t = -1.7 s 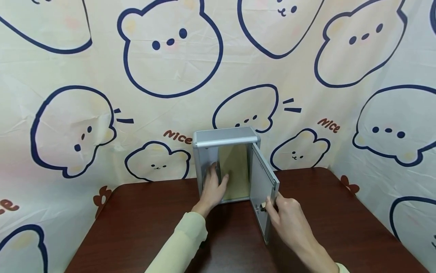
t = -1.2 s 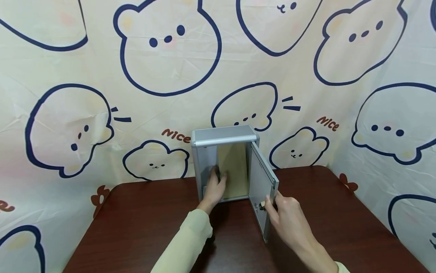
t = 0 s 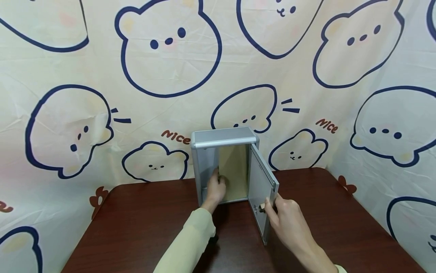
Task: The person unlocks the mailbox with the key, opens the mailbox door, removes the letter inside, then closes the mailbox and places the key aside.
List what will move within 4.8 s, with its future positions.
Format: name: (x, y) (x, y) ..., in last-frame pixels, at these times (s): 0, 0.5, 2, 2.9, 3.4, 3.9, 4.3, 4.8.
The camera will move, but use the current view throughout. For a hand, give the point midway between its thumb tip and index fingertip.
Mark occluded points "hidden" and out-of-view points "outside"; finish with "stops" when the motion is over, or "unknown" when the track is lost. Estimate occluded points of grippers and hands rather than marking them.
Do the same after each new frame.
brown paper envelope: (232, 172) (229, 173) (223, 190) (217, 216) (220, 226) (223, 230) (224, 235) (223, 238)
left hand: (217, 171) (212, 171) (208, 187) (204, 205) (211, 214) (216, 218) (218, 221) (216, 223)

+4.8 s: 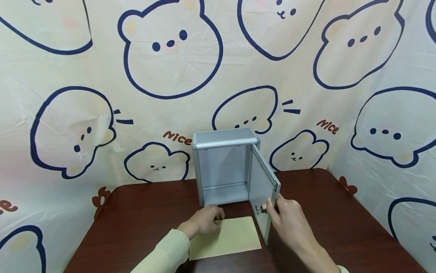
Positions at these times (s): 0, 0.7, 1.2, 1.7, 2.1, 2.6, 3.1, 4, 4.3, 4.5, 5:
left hand: (217, 224) (217, 223) (218, 221) (215, 196) (210, 183) (201, 158) (195, 131) stops

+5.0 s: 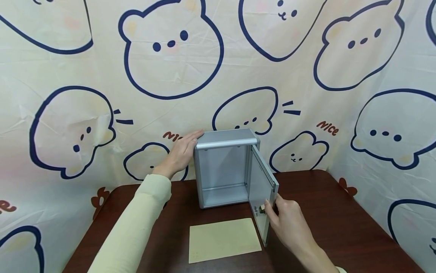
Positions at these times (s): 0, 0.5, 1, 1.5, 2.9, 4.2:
silver mailbox door with printed sign: (263, 194) (263, 194) (263, 194) (263, 194) (263, 194) (249, 194)
small black-headed keys: hidden hidden hidden (276, 206) (274, 209) (251, 211)
right hand: (262, 203) (260, 204) (267, 202) (273, 200) (266, 210) (245, 211)

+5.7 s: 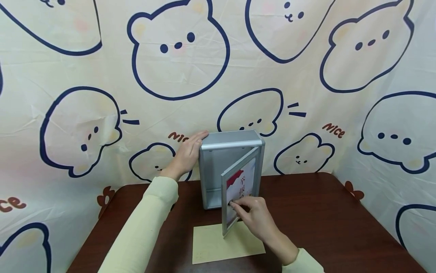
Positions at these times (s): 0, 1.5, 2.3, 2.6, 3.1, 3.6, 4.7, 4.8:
silver mailbox door with printed sign: (240, 190) (232, 182) (231, 179) stops
small black-headed keys: (232, 204) (217, 190) (216, 185) stops
right hand: (226, 206) (211, 194) (210, 188) stops

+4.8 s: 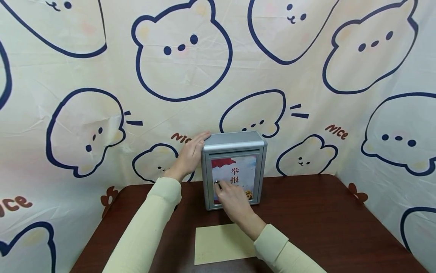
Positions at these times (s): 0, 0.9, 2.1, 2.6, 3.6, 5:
small black-headed keys: (219, 184) (218, 185) (222, 191) (232, 193) (265, 212) (270, 229)
right hand: (214, 188) (215, 189) (218, 193) (227, 196) (261, 216) (271, 230)

